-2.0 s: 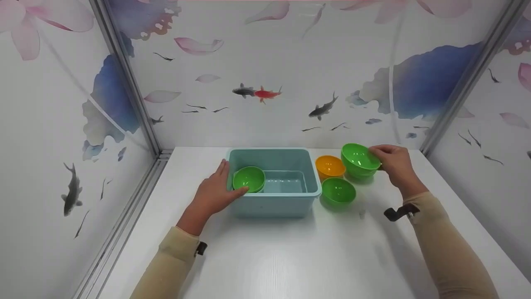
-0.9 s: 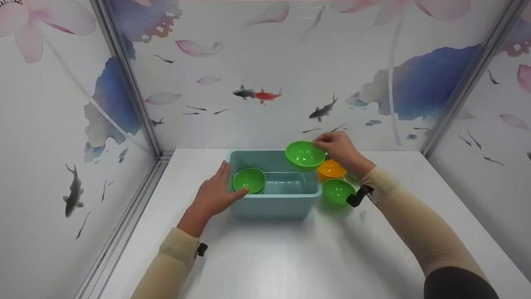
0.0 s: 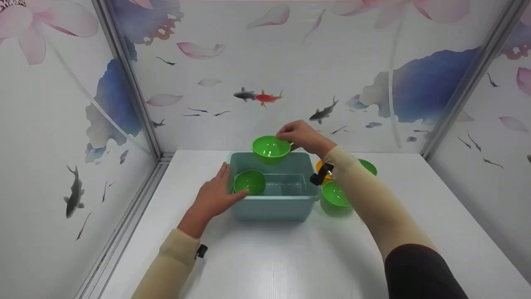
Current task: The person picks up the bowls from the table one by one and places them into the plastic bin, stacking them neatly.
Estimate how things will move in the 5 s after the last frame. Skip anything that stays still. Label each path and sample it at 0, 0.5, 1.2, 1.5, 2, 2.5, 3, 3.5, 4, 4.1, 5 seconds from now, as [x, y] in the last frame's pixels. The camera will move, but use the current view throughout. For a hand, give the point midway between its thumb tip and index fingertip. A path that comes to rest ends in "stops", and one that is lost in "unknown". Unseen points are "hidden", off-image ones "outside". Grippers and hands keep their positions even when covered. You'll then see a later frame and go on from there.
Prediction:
green plastic bowl: [271, 149] [258, 148] [250, 163] [250, 170] [250, 175] [250, 175] [247, 177] stops
right hand: [280, 140] [267, 138] [260, 153] [260, 161] [259, 163] [258, 163] [264, 169] [267, 172] [270, 174] stops

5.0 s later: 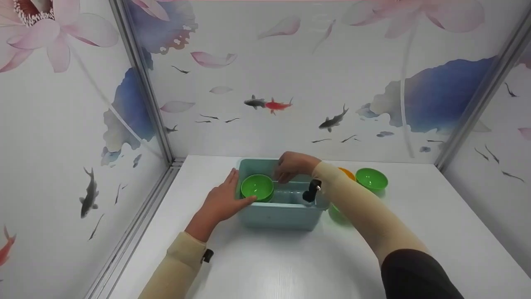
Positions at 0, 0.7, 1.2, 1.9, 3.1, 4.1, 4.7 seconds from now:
green plastic bowl: [338, 213] [338, 213] [338, 213] [338, 213] [338, 213] [347, 207] [347, 205]
right hand: [279, 177] [313, 161] [357, 172] [370, 182] [362, 197] stops

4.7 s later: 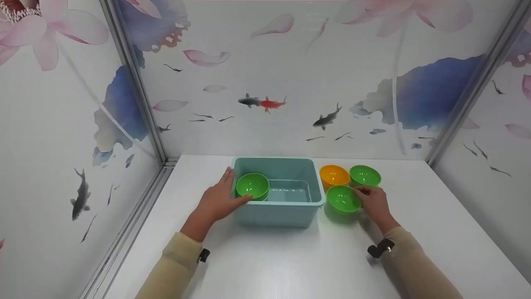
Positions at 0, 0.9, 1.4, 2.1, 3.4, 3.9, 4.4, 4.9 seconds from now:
green plastic bowl: [344, 200] [345, 186] [340, 179] [325, 171] [284, 168] [271, 159] [262, 158] [256, 167]
right hand: [355, 190] [355, 175] [350, 169] [335, 161] [293, 158] [280, 151] [272, 150] [266, 158]

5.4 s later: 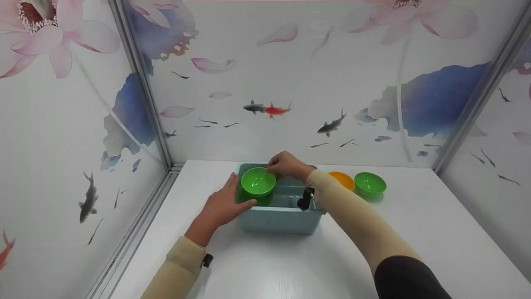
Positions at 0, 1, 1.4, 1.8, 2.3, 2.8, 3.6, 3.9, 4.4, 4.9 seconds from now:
right hand: [270, 172] [271, 180] [274, 184] [275, 185] [276, 183] [289, 173] [355, 168] [360, 169] [383, 172] [394, 177]

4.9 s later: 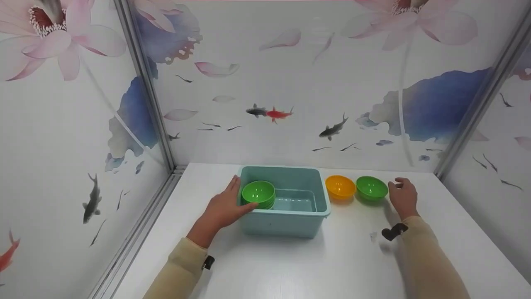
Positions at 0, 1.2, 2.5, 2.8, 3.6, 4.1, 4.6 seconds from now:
green plastic bowl: [372, 189] [371, 188] [374, 183] [369, 181] [350, 174] [334, 170] [316, 172]
right hand: [396, 181] [391, 190] [392, 179] [387, 176] [365, 166] [348, 162] [330, 162]

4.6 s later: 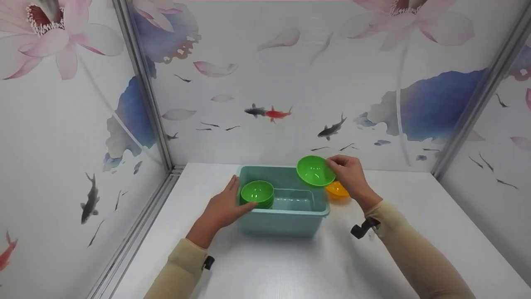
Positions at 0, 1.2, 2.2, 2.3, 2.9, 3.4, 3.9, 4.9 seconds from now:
green plastic bowl: [315, 171] [273, 173] [260, 174] [259, 176] [257, 185] [257, 189] stops
right hand: [329, 161] [286, 166] [275, 169] [275, 170] [273, 179] [275, 184] [275, 183] [302, 169]

